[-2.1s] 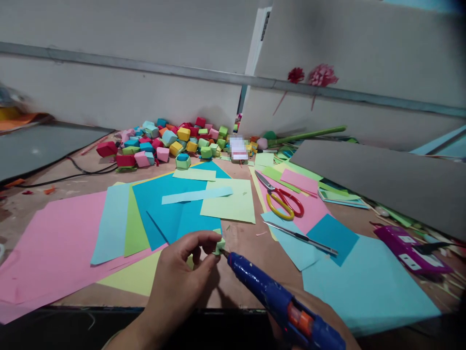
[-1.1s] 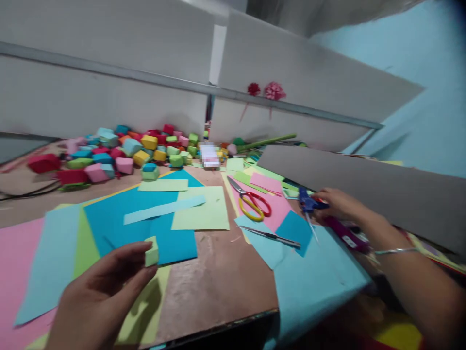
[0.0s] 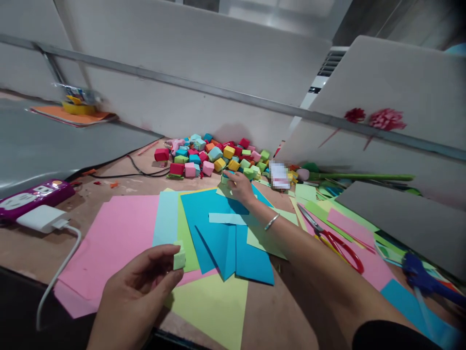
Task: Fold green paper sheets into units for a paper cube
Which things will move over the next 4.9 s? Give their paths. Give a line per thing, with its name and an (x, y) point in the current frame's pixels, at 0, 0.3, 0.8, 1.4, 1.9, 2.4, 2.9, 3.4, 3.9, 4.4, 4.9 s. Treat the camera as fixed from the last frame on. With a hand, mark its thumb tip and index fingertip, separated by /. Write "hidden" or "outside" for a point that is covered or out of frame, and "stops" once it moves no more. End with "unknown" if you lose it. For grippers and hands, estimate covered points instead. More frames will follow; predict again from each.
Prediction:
small folded green paper strip: (179, 257) (207, 252) (278, 275) (309, 294) (322, 303) (325, 310) (322, 309) (322, 311) (319, 308) (321, 308) (323, 308)
blue and green paper cube: (227, 181) (255, 219) (303, 315) (334, 339) (333, 341) (334, 343) (333, 343) (333, 343) (337, 343) (338, 341) (336, 338)
left hand: (184, 268)/(176, 252) (212, 261)/(205, 244) (272, 288)/(265, 271) (291, 297)/(309, 302) (293, 313)/(324, 311) (297, 314)/(325, 319) (298, 317)/(324, 317) (301, 323)/(323, 321) (301, 335)/(326, 322) (301, 339)/(331, 323) (301, 345)/(337, 327)
right hand: (222, 180)/(223, 174) (258, 226)/(250, 207) (313, 335)/(320, 306) (329, 349)/(353, 327) outside/(360, 334) outside/(356, 329) outside/(353, 331) outside/(351, 331) outside/(350, 321) outside/(347, 320) outside/(343, 316)

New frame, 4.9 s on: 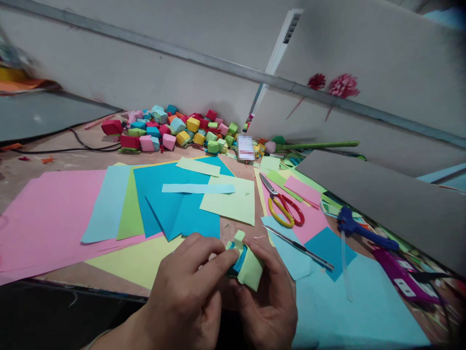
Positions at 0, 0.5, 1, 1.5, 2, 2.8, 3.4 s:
small folded green paper strip: (237, 244) (245, 254) (238, 257) (237, 261) (236, 260) stops
blue and green paper cube: (246, 266) (241, 261) (225, 256) (225, 259) (224, 259) (222, 257) (221, 257)
left hand: (213, 275)/(241, 255) (243, 283)/(239, 240) (219, 263)/(234, 238) (219, 266)/(237, 244) (222, 264)/(235, 241) (221, 261)/(236, 240) (220, 259)/(235, 239)
right hand: (238, 276)/(251, 248) (247, 280)/(256, 247) (242, 279)/(238, 257) (241, 279)/(233, 259) (246, 284)/(237, 258) (246, 280)/(230, 258) (244, 280)/(228, 257)

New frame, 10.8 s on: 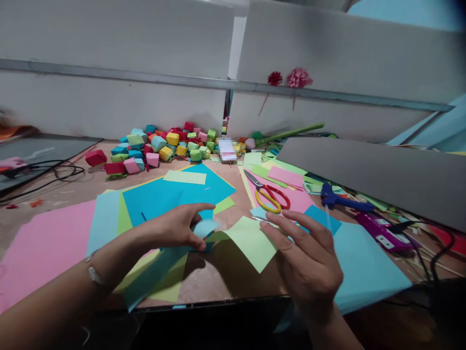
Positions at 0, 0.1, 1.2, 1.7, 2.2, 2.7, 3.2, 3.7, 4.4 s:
light green square paper sheet: (244, 241) (256, 242) (233, 270) (231, 260) (230, 263) (234, 255) (234, 250) (233, 250) (226, 267)
long light blue paper strip: (166, 261) (159, 255) (162, 221) stops
left hand: (207, 247)/(214, 207) (191, 228)/(203, 203) (206, 237)/(204, 226) (211, 251)/(205, 230) (212, 246)/(214, 236) (206, 255)/(215, 253) (211, 261)/(211, 252) (201, 257)/(205, 263) (221, 251)/(226, 255)
right hand: (280, 234)/(265, 226) (294, 234)/(280, 222) (276, 269)/(259, 265) (268, 252)/(270, 259) (261, 278)/(248, 276) (262, 252)/(267, 266) (256, 249)/(258, 261) (255, 249)/(261, 262) (243, 262)/(250, 277)

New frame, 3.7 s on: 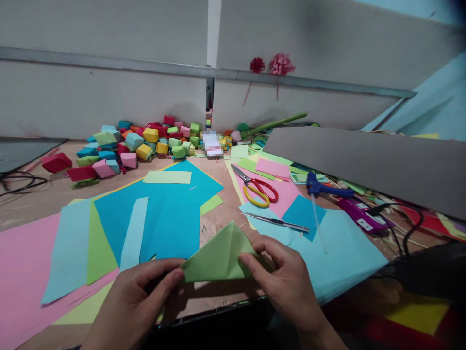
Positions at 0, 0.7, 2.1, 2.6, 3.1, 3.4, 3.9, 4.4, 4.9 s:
light green square paper sheet: (220, 257) (213, 277) (217, 263) (216, 256) (217, 255) (218, 254) (226, 260) (232, 259) (233, 259)
left hand: (186, 269)/(192, 272) (207, 260)/(213, 262) (211, 267)/(216, 272) (208, 269)/(216, 269) (206, 269)/(216, 259) (210, 270)/(222, 253) (211, 269)/(220, 258) (211, 273)/(230, 255) (210, 268)/(230, 254)
right hand: (244, 251)/(250, 264) (232, 268)/(239, 282) (228, 245)/(229, 255) (224, 243)/(225, 243) (230, 242)/(225, 247) (230, 241)/(222, 230) (256, 285)/(237, 273) (262, 303)/(244, 280) (276, 300)/(259, 283)

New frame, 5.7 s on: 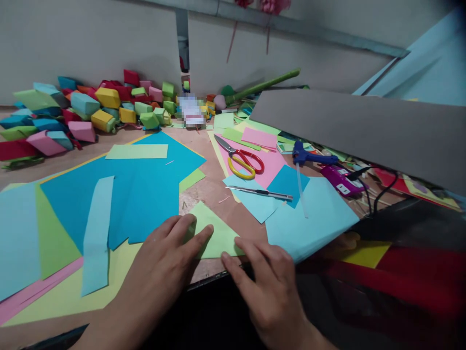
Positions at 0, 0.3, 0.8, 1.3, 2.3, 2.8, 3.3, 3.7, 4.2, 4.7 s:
light green square paper sheet: (213, 233) (208, 231) (211, 230) (197, 232) (197, 232) (197, 233) (197, 235) (202, 236) (208, 251) (200, 245)
left hand: (192, 243)/(212, 229) (193, 242)/(212, 228) (198, 251)/(208, 238) (185, 280)/(192, 255) (162, 292)/(165, 257) (147, 306)/(141, 261) (147, 321)/(136, 252) (191, 300)/(194, 261) (176, 280)/(183, 254) (161, 235)/(153, 201)
right hand: (247, 273)/(230, 256) (232, 271)/(218, 257) (229, 269)/(212, 252) (227, 271)/(210, 250) (225, 270)/(209, 250) (228, 269)/(209, 250) (233, 267)/(213, 251) (240, 240)/(223, 226) (219, 225)/(214, 224) (220, 224)/(229, 225)

